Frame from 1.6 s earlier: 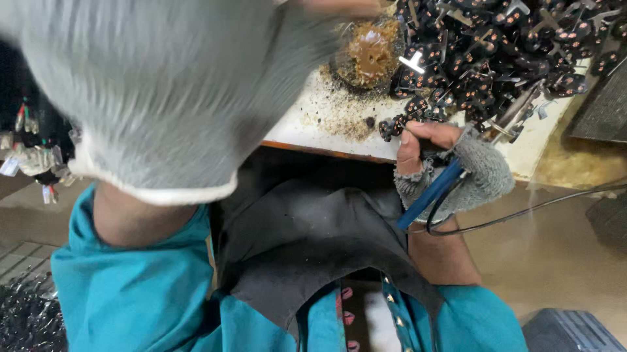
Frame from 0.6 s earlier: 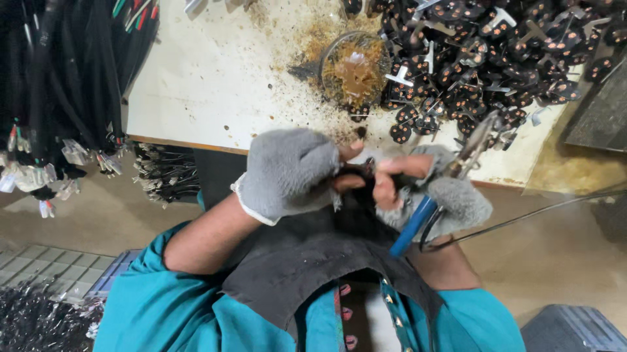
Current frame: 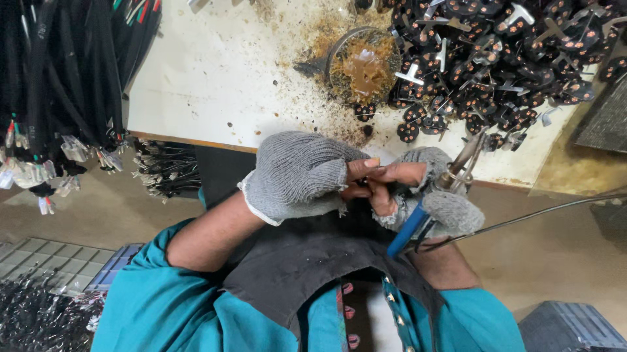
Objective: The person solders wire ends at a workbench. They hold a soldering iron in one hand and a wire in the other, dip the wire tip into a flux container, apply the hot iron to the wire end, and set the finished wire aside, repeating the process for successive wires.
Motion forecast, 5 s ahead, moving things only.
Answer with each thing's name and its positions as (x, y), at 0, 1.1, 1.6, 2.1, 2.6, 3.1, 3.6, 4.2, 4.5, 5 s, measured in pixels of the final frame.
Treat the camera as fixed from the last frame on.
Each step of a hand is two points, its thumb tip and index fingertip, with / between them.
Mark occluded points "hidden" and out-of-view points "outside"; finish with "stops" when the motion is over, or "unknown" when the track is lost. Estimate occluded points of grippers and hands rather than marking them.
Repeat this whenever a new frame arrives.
blue-handled soldering iron: (437, 191) (485, 190) (473, 225) (449, 242) (489, 224) (419, 157) (409, 166) (449, 201) (430, 196) (446, 202)
small round black switch contact plate: hidden (379, 120) (379, 120) (379, 120) (379, 120) (379, 118) (369, 139) (364, 141) stops
black cable with red, green and white wires: hidden hidden hidden hidden hidden hidden hidden (340, 201) (342, 188) (335, 190)
left hand: (349, 199)/(379, 161) (346, 251)/(384, 213) (375, 239)/(393, 208) (362, 245)/(375, 227) (360, 208)/(389, 194) (333, 199)/(332, 188) (97, 50)/(50, 35) (327, 217)/(327, 193) (345, 197)/(344, 185) (347, 199)/(336, 192)
right hand: (389, 195)/(385, 180) (435, 229)/(404, 171) (498, 242)/(420, 224) (464, 272)/(407, 255) (493, 237)/(430, 237) (375, 130)/(389, 133) (365, 144)/(376, 158) (377, 194)/(381, 183) (373, 187)/(369, 175) (376, 192)/(377, 184)

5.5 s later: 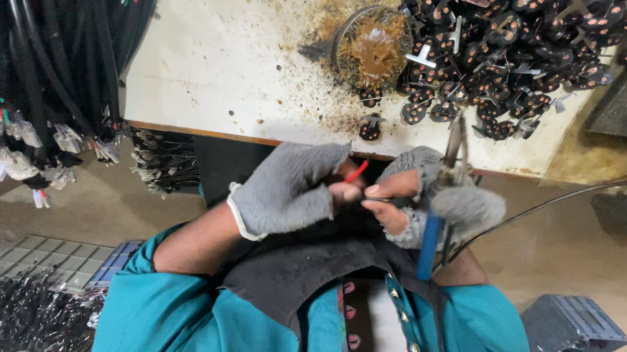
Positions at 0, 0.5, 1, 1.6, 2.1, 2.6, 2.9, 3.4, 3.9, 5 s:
blue-handled soldering iron: (440, 196) (445, 173) (446, 167) (433, 157) (417, 160) (421, 194) (412, 200) (410, 201) (405, 202) (409, 205)
black cable with red, green and white wires: (340, 184) (343, 182) (334, 171) (297, 76) (303, 80) (336, 148) (338, 150) (340, 149) (341, 142) (345, 142)
left hand: (351, 195)/(345, 184) (351, 189)/(352, 177) (346, 180)/(345, 168) (338, 81)/(315, 78) (344, 80)/(322, 76) (340, 165)/(343, 144) (343, 158)/(344, 141) (347, 159)/(345, 144) (351, 158)/(350, 129) (350, 153)/(352, 127)
right hand: (372, 199)/(378, 190) (382, 175)/(380, 168) (373, 170)/(383, 161) (382, 144)/(395, 142) (372, 141)/(379, 128) (385, 205)/(409, 167) (381, 208)/(397, 188) (386, 198)/(398, 183) (378, 198)/(390, 183) (383, 199)/(394, 185)

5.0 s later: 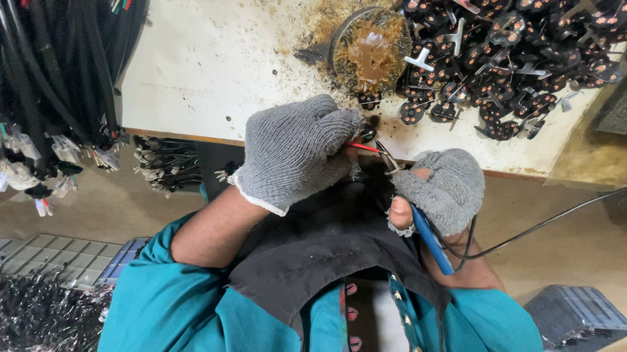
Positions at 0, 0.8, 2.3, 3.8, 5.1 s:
blue-handled soldering iron: (411, 205) (411, 204) (444, 168) (464, 169) (446, 164)
small round black switch contact plate: (365, 133) (365, 133) (367, 131) outside outside
black cable with red, green and white wires: (346, 143) (348, 143) (349, 142) (288, 84) (275, 78)
left hand: (351, 154)/(353, 128) (349, 150)/(357, 125) (350, 149)/(355, 124) (330, 84)/(305, 90) (328, 68)/(311, 76)
right hand: (385, 200)/(396, 185) (382, 202)/(394, 183) (387, 156)/(416, 147) (409, 140)/(415, 138) (391, 139)/(396, 135)

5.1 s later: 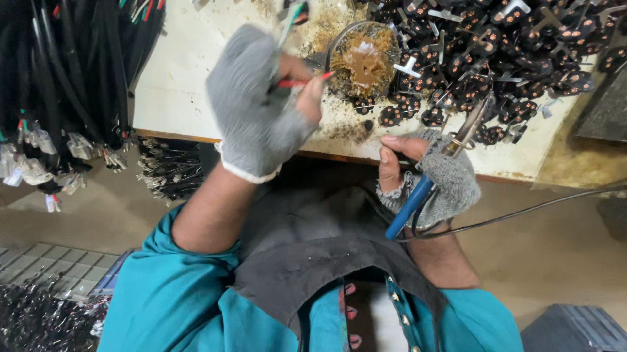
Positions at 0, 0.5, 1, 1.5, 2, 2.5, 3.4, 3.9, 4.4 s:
blue-handled soldering iron: (437, 168) (446, 181) (402, 161) (401, 155) (405, 178) (399, 203) (393, 203) (387, 201) (386, 202)
small round black switch contact plate: (297, 12) (372, 153) (356, 138) stops
black cable with red, green and white wires: (276, 84) (331, 171) (338, 145) (341, 141) (344, 138) stops
left hand: (325, 76)/(309, 83) (358, 198)/(348, 195) (341, 160)/(332, 144) (340, 163)/(335, 139) (345, 151)/(338, 142) (347, 147)/(344, 133) (351, 146)/(346, 129) (350, 153)/(347, 131) (350, 146)/(346, 130)
right hand: (385, 145)/(390, 141) (366, 168)/(394, 151) (364, 146)/(366, 133) (367, 146)/(368, 136) (365, 179)/(373, 138) (380, 195)/(389, 182) (374, 202)/(379, 190) (372, 185)/(381, 204) (369, 186)/(382, 205)

